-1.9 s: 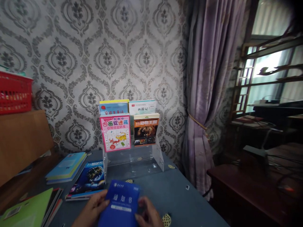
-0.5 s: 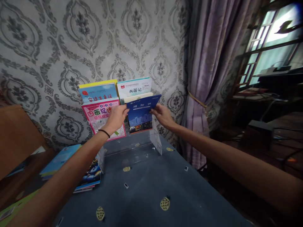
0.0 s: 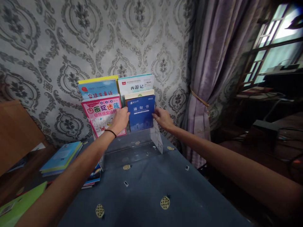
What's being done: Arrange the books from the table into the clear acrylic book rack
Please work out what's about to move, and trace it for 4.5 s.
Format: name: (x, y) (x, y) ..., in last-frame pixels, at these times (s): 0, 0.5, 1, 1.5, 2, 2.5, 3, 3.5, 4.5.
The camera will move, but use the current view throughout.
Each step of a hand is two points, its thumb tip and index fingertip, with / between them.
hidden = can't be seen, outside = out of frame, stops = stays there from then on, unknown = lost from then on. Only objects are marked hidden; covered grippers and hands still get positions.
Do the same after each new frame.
green book with guitar-playing boy on cover: (20, 207) (20, 207) (20, 207) (20, 207) outside outside outside outside outside
left hand: (128, 112)/(129, 115) (131, 115)/(130, 120) (103, 173)/(102, 174) (75, 197)/(71, 181) outside outside outside (54, 210)/(63, 203) outside
right hand: (152, 114)/(152, 114) (153, 115)/(154, 114) (150, 136)/(153, 135) (100, 189)/(98, 180) (89, 193)/(89, 183) outside/(60, 223) outside outside outside

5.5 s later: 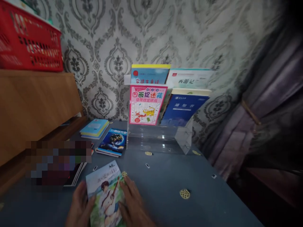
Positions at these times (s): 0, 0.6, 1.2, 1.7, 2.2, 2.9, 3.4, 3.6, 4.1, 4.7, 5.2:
green book with guitar-playing boy on cover: (107, 197) (116, 179) (136, 142) (144, 109) (148, 95) (146, 103) (145, 114) (145, 116) (143, 123) stops
right hand: (120, 207)/(117, 183) (129, 186)/(129, 171) (148, 139)/(147, 143) (153, 111)/(155, 112) (158, 101)/(160, 102) (156, 110)/(158, 111) (154, 120)/(154, 119) (155, 122)/(154, 122) (155, 128)/(152, 126) (182, 109)/(182, 100) (151, 139)/(148, 137)

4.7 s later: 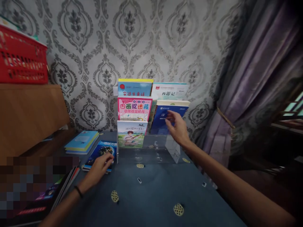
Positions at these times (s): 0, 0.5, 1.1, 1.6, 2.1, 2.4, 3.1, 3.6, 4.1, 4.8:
black book with red stripe and colorful thumbnails: (40, 197) (40, 197) (40, 197) (40, 197) (40, 197) (40, 197) (40, 197) (40, 197) (37, 190) (44, 198)
left hand: (113, 159)/(113, 162) (101, 176)/(102, 169) (97, 162)/(92, 158) (93, 152)/(92, 148) (91, 154)/(92, 150) (92, 159)/(92, 153) (92, 146)/(92, 148) (63, 156)/(63, 159) (39, 183)/(34, 187) (41, 189)/(35, 191)
right hand: (165, 119)/(165, 111) (139, 151)/(136, 149) (107, 170)/(106, 162) (107, 169)/(109, 157) (112, 162)/(112, 156) (106, 166)/(106, 160) (106, 159)/(105, 154) (106, 175)/(103, 171) (53, 198)/(52, 188) (65, 199)/(72, 184)

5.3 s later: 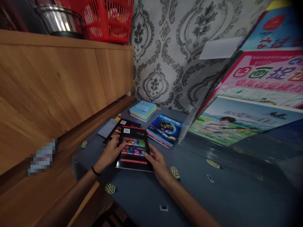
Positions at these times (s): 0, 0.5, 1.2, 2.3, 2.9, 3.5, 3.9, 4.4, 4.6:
black book with red stripe and colorful thumbnails: (134, 149) (145, 161) (164, 177) (146, 174) (146, 175) (128, 148) (129, 159) stops
black book with purple stripe and colorful thumbnails: (119, 131) (123, 134) (124, 139) hidden hidden hidden hidden hidden hidden
plain grey notebook: (107, 128) (107, 128) (107, 128) (107, 128) (117, 132) (105, 114) (128, 133) (141, 135) (149, 128)
left hand: (125, 143)/(123, 140) (117, 137)/(110, 135) (119, 139)/(116, 142) (130, 160)/(129, 163) (112, 134)/(111, 136) (95, 110)/(95, 113) (119, 126)/(118, 127) (134, 120)/(135, 122) (142, 123)/(143, 119)
right hand: (144, 151)/(145, 142) (153, 159)/(150, 150) (177, 173)/(170, 163) (154, 171)/(150, 161) (153, 172)/(151, 162) (134, 149)/(135, 140) (139, 142)/(137, 139) (158, 140)/(152, 145) (170, 139)/(169, 149)

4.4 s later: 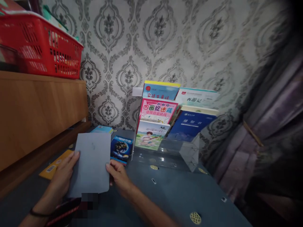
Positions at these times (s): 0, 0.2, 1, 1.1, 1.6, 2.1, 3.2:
plain grey notebook: (91, 164) (98, 154) (132, 212) (132, 212) (132, 212) (132, 212) outside
left hand: (82, 150)/(85, 151) (89, 151)/(92, 146) (106, 222)/(125, 215) (106, 222)/(124, 218) outside/(133, 209) (126, 214)/(127, 190) (132, 225)/outside
right hand: (105, 164)/(104, 171) (114, 159)/(117, 168) (124, 207)/(115, 196) (108, 205)/(102, 192) (135, 205)/(129, 186) outside unknown

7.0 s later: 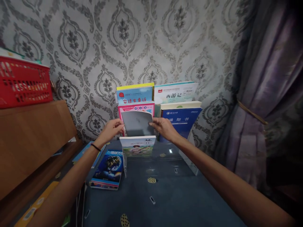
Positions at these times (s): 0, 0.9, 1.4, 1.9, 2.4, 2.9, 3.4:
left hand: (126, 125)/(123, 128) (126, 119)/(124, 121) (127, 119)/(126, 121) (129, 118)/(128, 122) (129, 122)/(125, 128) stops
right hand: (150, 124)/(149, 127) (152, 128)/(151, 130) (153, 128)/(152, 132) (154, 128)/(154, 134) stops

